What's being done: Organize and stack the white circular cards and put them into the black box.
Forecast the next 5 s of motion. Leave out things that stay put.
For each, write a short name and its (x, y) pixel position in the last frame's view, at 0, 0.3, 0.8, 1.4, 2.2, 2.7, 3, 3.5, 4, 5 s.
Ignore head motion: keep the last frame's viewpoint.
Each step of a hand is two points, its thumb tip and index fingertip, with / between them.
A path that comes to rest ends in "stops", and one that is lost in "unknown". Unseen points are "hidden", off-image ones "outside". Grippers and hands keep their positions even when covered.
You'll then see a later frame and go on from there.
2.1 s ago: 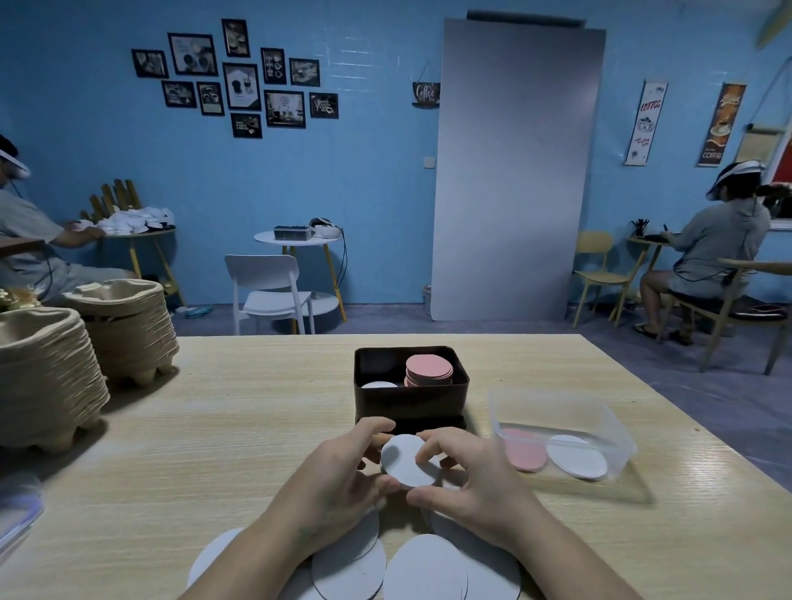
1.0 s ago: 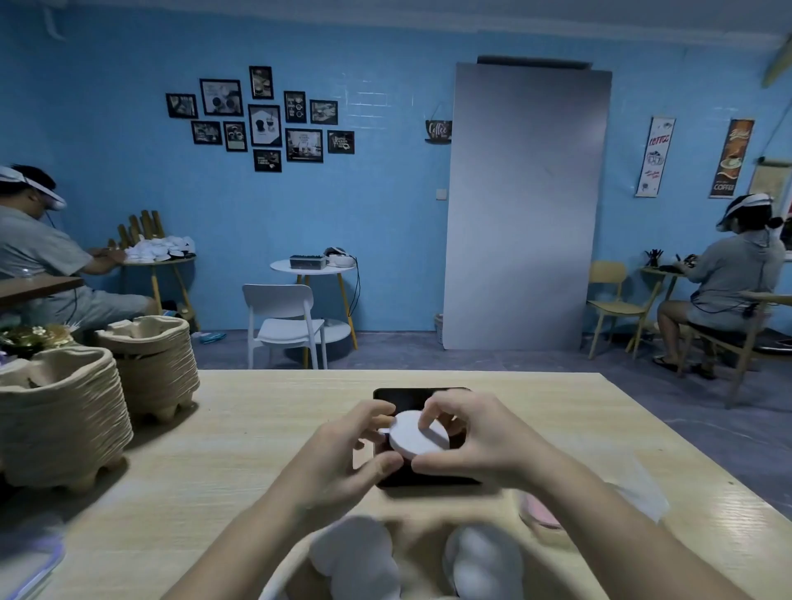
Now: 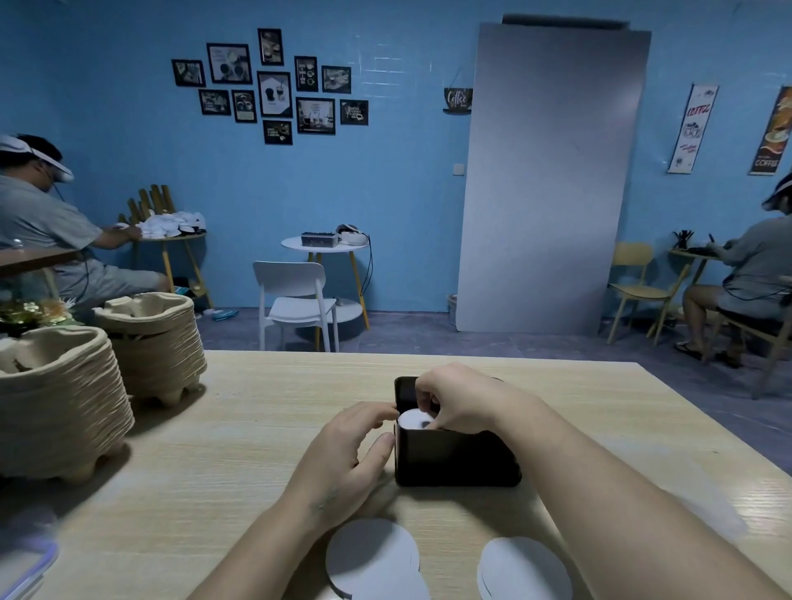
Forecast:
stack of white round cards: hidden hidden hidden hidden (433, 540) (443, 530) (436, 517) (431, 530) (438, 539) (441, 533)
white round card: hidden hidden outside outside (370, 533) (395, 524) (432, 516) hidden hidden hidden
white round card: hidden hidden hidden hidden hidden hidden hidden hidden (375, 560) (414, 539)
left hand: (388, 436)/(403, 421) (389, 435)/(404, 417) (364, 473)/(379, 463) (339, 583)/(374, 522) (360, 566)/(362, 520) (388, 559)/(387, 497) (420, 549)/(422, 490) (419, 567)/(420, 505) (389, 594)/(390, 505) (413, 578)/(406, 507)
right hand: (420, 422)/(426, 410) (407, 419)/(426, 401) (448, 463)/(458, 473) outside/(402, 577) (438, 573)/(451, 525) (441, 563)/(468, 527) (445, 554)/(472, 523) (432, 581)/(445, 534) (436, 585)/(445, 534) (434, 579)/(431, 499)

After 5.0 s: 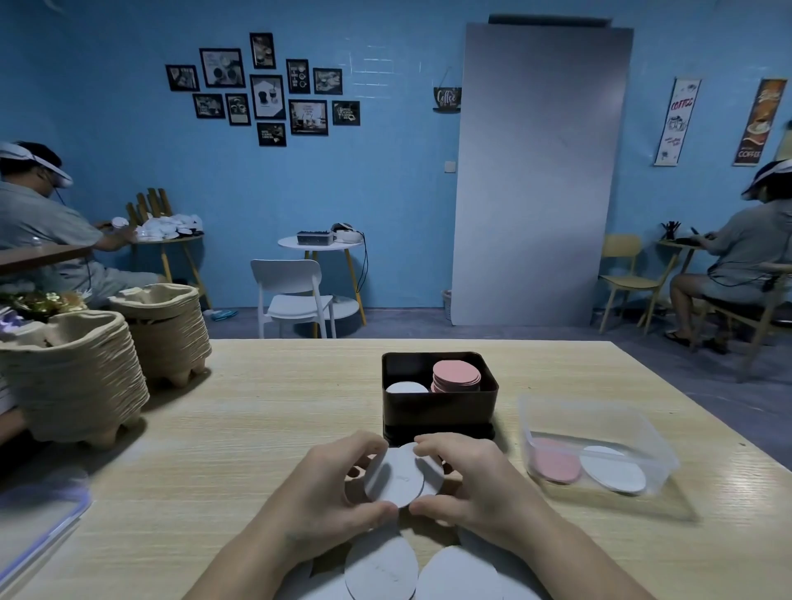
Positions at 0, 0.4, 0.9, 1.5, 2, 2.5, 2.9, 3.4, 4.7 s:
white round card: hidden hidden hidden hidden (371, 498) (369, 494) (365, 464) (397, 471) hidden
left hand: (394, 508)/(389, 453) (405, 510)/(399, 444) (386, 483)/(387, 446) (385, 487)/(388, 451) (374, 511)/(380, 460) (373, 516)/(375, 453) (373, 487)/(360, 426) (404, 500)/(395, 437) (376, 487)/(374, 466)
right hand: (411, 507)/(411, 448) (403, 509)/(405, 464) (409, 499)/(419, 461) (405, 505)/(412, 459) (416, 500)/(429, 465) (417, 505)/(432, 469) (422, 492)/(439, 468) (408, 502)/(413, 471) (413, 506)/(425, 472)

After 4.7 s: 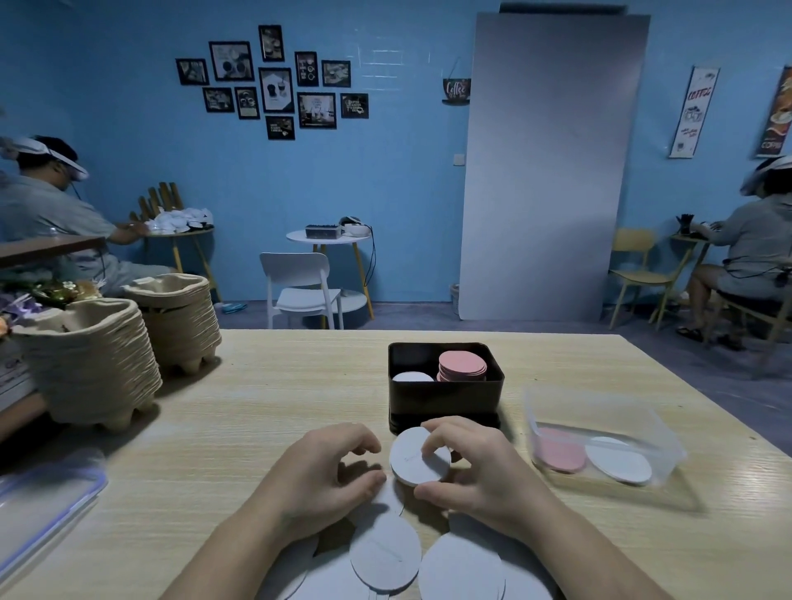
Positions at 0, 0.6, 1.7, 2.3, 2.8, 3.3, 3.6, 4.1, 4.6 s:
stack of white round cards: (420, 456) (426, 459) (410, 450) (414, 449) (412, 456) (443, 513) (453, 519) (450, 524) (443, 516)
white round card: (377, 502) (378, 493) (407, 450) hidden hidden hidden hidden hidden hidden
white round card: (385, 552) (385, 552) (385, 552) (385, 552) (385, 552) (388, 556) (377, 536) (425, 535) (441, 523)
left hand: (381, 472)/(379, 451) (359, 512)/(383, 451) (396, 479)/(394, 455) (397, 479)/(398, 438) (394, 483)/(394, 429) (397, 581)/(407, 480) (378, 565)/(382, 482) (433, 572)/(424, 474) (425, 566)/(417, 476)
right hand: (417, 491)/(429, 458) (422, 493)/(436, 464) (409, 488)/(418, 450) (411, 485)/(424, 454) (409, 493)/(425, 459) (439, 560)/(462, 521) (447, 570)/(471, 530) (438, 572)/(436, 497) (449, 562)/(459, 520)

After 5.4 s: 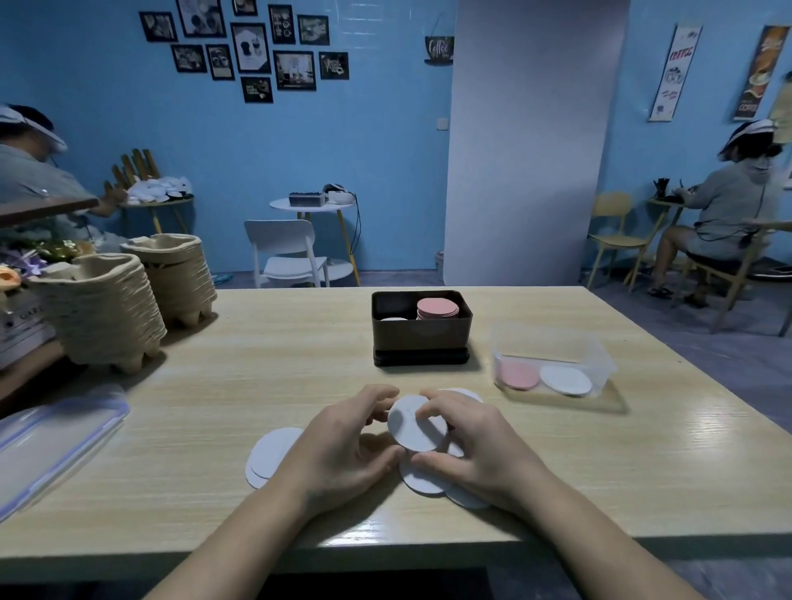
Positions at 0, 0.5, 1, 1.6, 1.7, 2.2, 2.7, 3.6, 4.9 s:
stack of white round cards: (417, 423) (420, 423) (393, 412) (399, 417) (397, 421) (402, 419) (397, 409) (395, 416) (408, 288)
white round card: hidden hidden (327, 471) (329, 451) (335, 447) (377, 418) (394, 408) hidden hidden
left hand: (400, 448)/(399, 390) (391, 428)/(392, 387) (321, 484)/(334, 433) (324, 476)/(327, 426) (331, 471)/(334, 423) (383, 447)/(375, 378) (383, 435)/(374, 374) (374, 444)/(377, 384) (363, 314)/(370, 305)
right hand: (413, 458)/(420, 420) (413, 459)/(424, 422) (384, 444)/(399, 414) (388, 448)/(406, 419) (385, 452)/(401, 422) (388, 451)/(394, 405) (393, 440)/(405, 405) (385, 449)/(403, 423) (402, 301)/(413, 284)

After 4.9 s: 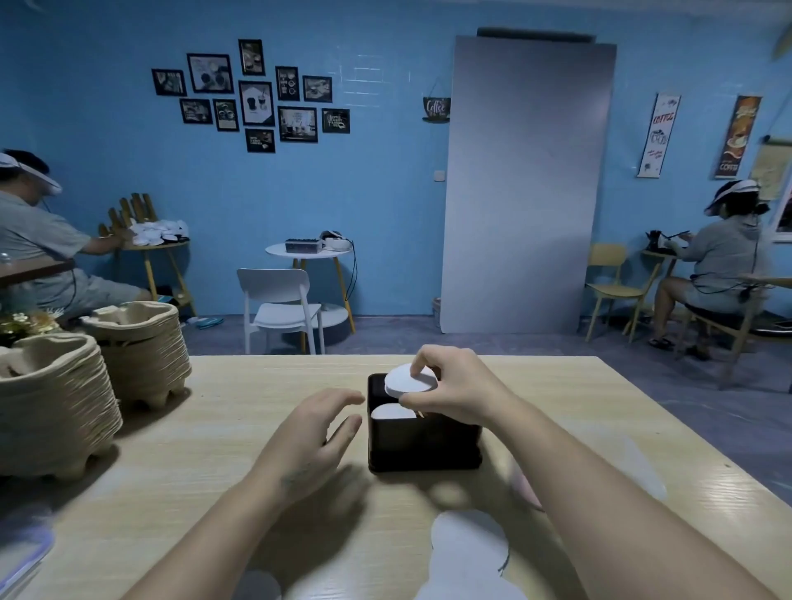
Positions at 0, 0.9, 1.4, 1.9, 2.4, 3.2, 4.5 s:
stack of white round cards: (411, 381) (392, 407) stops
stack of white round cards: hidden hidden outside outside (449, 584) (485, 531) (465, 553)
left hand: (357, 415)/(366, 400) (368, 442)/(375, 404) (370, 485)/(375, 472) outside (399, 564)/(395, 555) outside/(433, 512) (454, 595)/(450, 521)
right hand: (404, 398)/(417, 376) (401, 395)/(400, 390) (440, 457)/(442, 466) outside outside/(440, 561) (478, 569)/(482, 520) outside/(463, 523)

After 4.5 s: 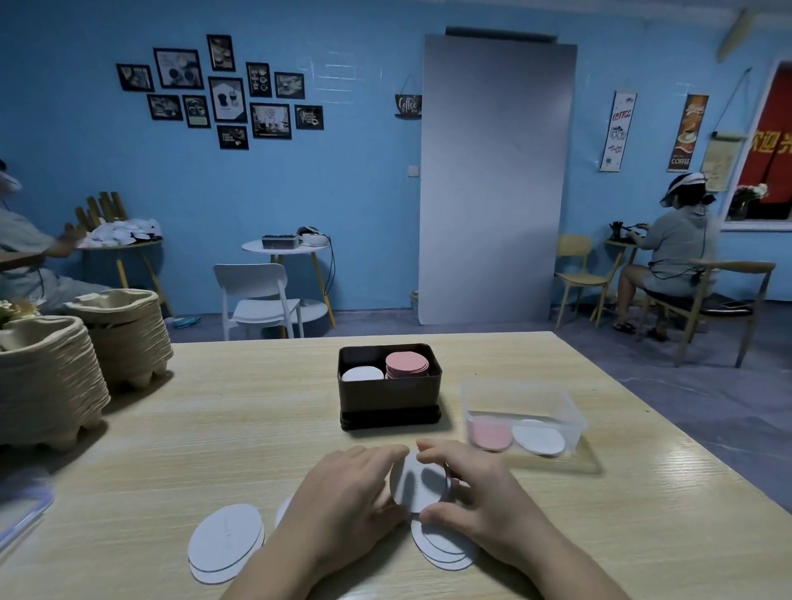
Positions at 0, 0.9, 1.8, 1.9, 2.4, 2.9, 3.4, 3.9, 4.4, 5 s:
stack of white round cards: (420, 481) (419, 477) (420, 476) (427, 472) (459, 464) (467, 457) (457, 468) (443, 474) (445, 477) (447, 480)
white round card: hidden hidden hidden hidden (449, 521) (443, 509) (418, 468) (443, 474) hidden hidden
left hand: (409, 512)/(406, 456) (413, 514)/(404, 438) (408, 507)/(401, 445) (406, 506)/(401, 440) (427, 510)/(423, 466) (445, 530)/(442, 473) (421, 497)/(411, 445) (430, 503)/(430, 446) (421, 498)/(421, 475) (427, 497)/(426, 465)
right hand: (420, 515)/(417, 456) (418, 515)/(420, 463) (412, 512)/(417, 462) (422, 503)/(425, 454) (454, 492)/(458, 451) (462, 483)/(469, 446) (452, 499)/(452, 449) (449, 506)/(449, 460) (444, 517)/(455, 479) (444, 516)/(456, 487)

